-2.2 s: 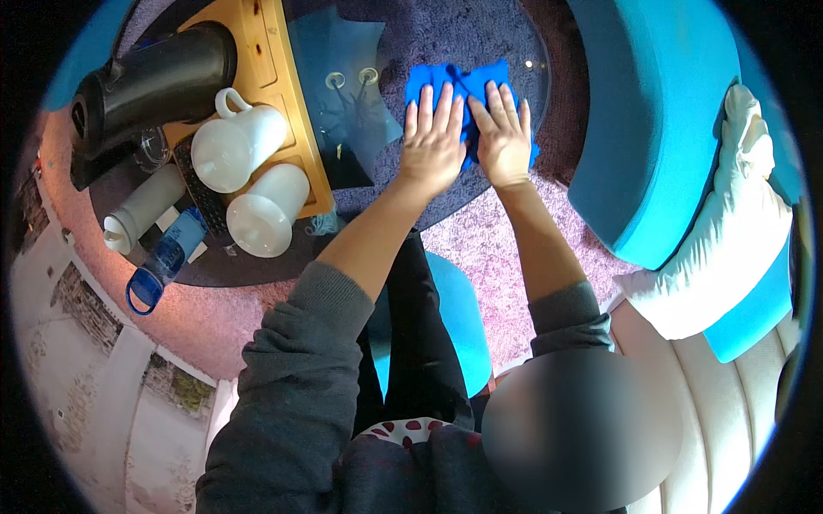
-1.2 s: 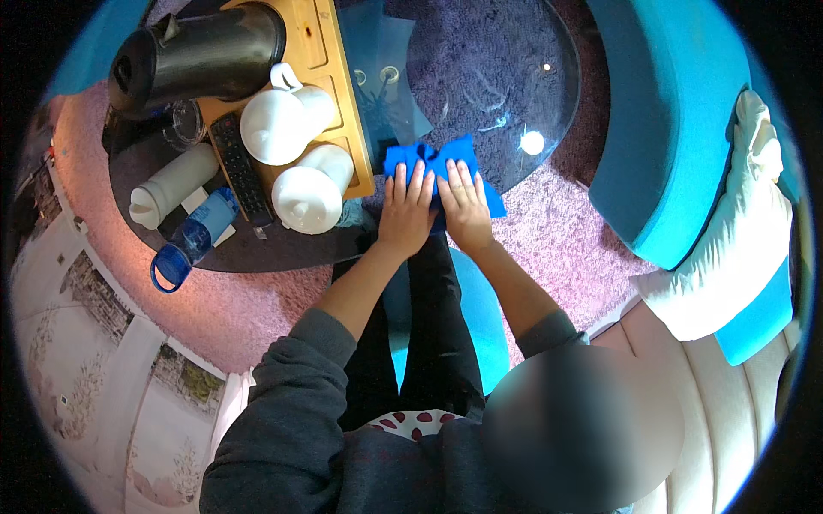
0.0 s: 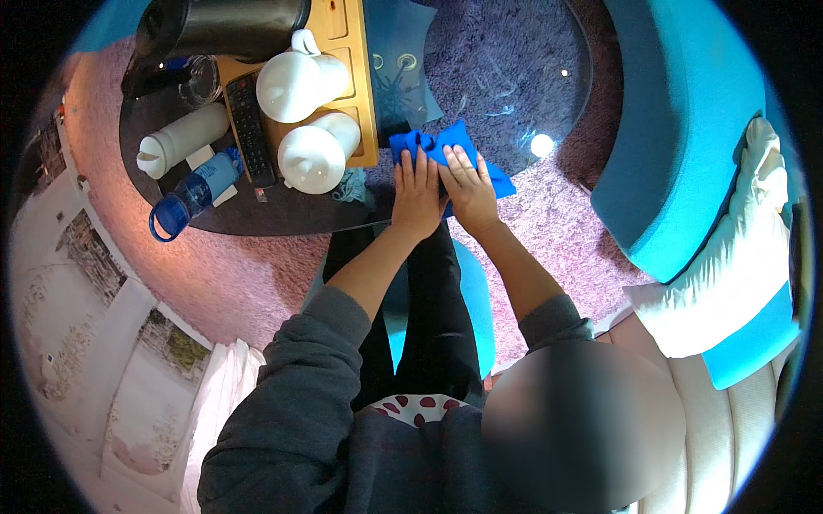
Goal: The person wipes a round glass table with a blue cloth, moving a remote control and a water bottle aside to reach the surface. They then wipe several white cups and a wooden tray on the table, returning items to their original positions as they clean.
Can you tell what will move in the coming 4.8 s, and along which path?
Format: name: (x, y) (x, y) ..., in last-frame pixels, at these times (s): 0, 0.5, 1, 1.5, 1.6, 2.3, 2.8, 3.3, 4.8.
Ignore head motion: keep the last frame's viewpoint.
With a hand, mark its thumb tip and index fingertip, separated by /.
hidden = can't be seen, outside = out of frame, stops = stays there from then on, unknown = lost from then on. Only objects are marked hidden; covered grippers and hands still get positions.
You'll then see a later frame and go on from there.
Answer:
blue cloth: (442, 154) (463, 148) (390, 182) (402, 177) (413, 168) (529, 62) (526, 52) (482, 114) outside
left hand: (447, 194)/(431, 155) (454, 183)/(455, 148) (388, 223)/(376, 190) (407, 223)/(384, 186) (422, 220)/(396, 182) (554, 109)/(525, 66) (546, 97)/(521, 52) (495, 161)/(471, 120) outside
right hand: (449, 184)/(438, 163) (460, 173)/(461, 147) (386, 218)/(381, 188) (402, 213)/(389, 186) (417, 205)/(404, 181) (548, 86)/(536, 63) (541, 64)/(528, 42) (490, 139)/(473, 113) outside

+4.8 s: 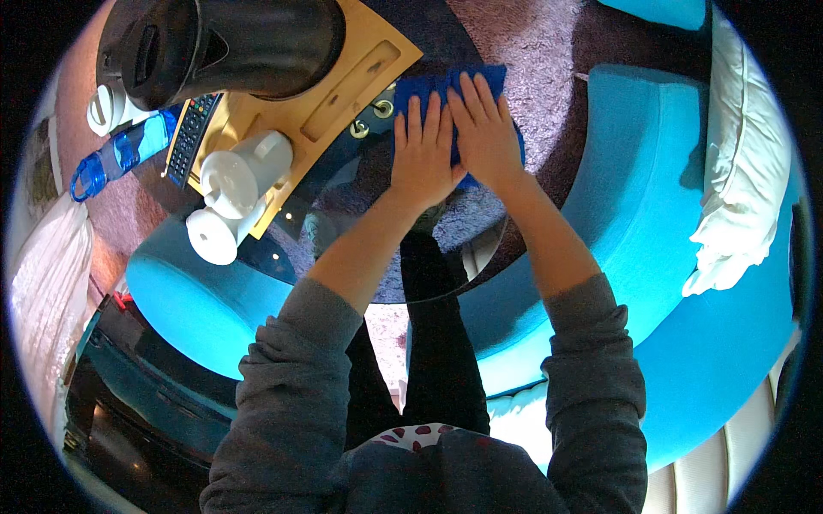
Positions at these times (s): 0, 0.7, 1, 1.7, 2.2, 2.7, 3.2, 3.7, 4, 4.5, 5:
blue cloth: (453, 109) (468, 201) (412, 251) (408, 185) (430, 104) (464, 106) (432, 33) (411, 6) (422, 15) (305, 63) (301, 62)
left hand: (468, 162)/(445, 106) (456, 239)/(458, 205) (403, 284)/(401, 254) (438, 223)/(403, 190) (468, 142)/(435, 111) (518, 154)/(476, 118) (538, 48)/(476, 36) (490, 28)/(445, 16) (491, 40)/(446, 25) (391, 41)/(318, 62) (297, 57)/(262, 96)
right hand: (461, 124)/(451, 90) (459, 226)/(469, 197) (402, 278)/(406, 252) (418, 208)/(401, 185) (444, 117)/(423, 92) (488, 125)/(464, 98) (449, 34)/(416, 24) (428, 3)/outside outside (331, 15)/(298, 3) (329, 15)/outside

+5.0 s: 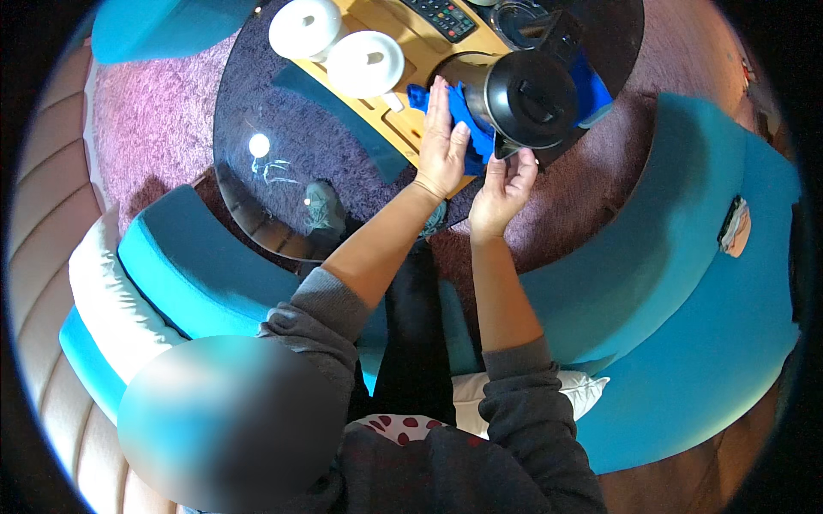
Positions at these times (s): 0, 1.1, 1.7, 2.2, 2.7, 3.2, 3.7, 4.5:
blue cloth: (463, 123) (471, 117) (499, 111) (470, 133) (613, 195) (546, 68) (546, 63) (559, 71)
left hand: (468, 124)/(440, 82) (456, 89)/(455, 62) (497, 97)/(507, 59) (460, 115)/(457, 112) (583, 171)/(571, 162) (537, 81)/(535, 28) (534, 86)/(538, 43) (551, 112)/(569, 93)
right hand: (496, 154)/(520, 140) (515, 158)/(533, 138) (570, 165)/(579, 138) (529, 152)/(536, 147) (670, 201)/(671, 187) (549, 84)/(562, 45) (551, 71)/(562, 40) (577, 95)/(579, 74)

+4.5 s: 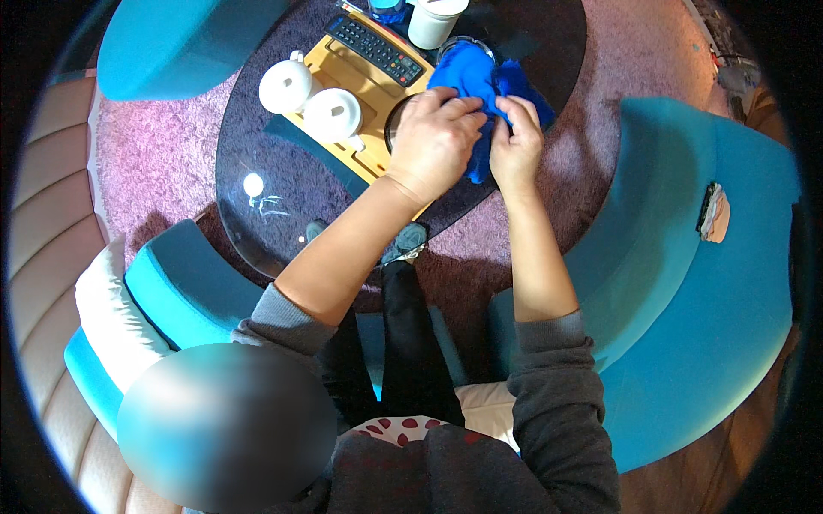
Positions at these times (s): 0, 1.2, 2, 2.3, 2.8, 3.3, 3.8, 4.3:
blue cloth: (476, 100) (419, 208) (395, 193) (394, 191) (371, 239) (342, 209) (301, 220) (294, 214)
left hand: (470, 136)/(482, 117) (395, 218)/(387, 205) (397, 226)/(401, 195) (391, 215)/(397, 185) (368, 284)/(365, 252) (328, 241)/(328, 217) (280, 227)/(271, 208) (289, 254)/(282, 229)
right hand: (498, 117)/(495, 99) (424, 224)/(426, 196) (403, 227)/(407, 205) (394, 229)/(396, 204) (371, 283)/(371, 252) (346, 235)/(338, 222) (301, 230)/(286, 221) (315, 239)/(296, 224)

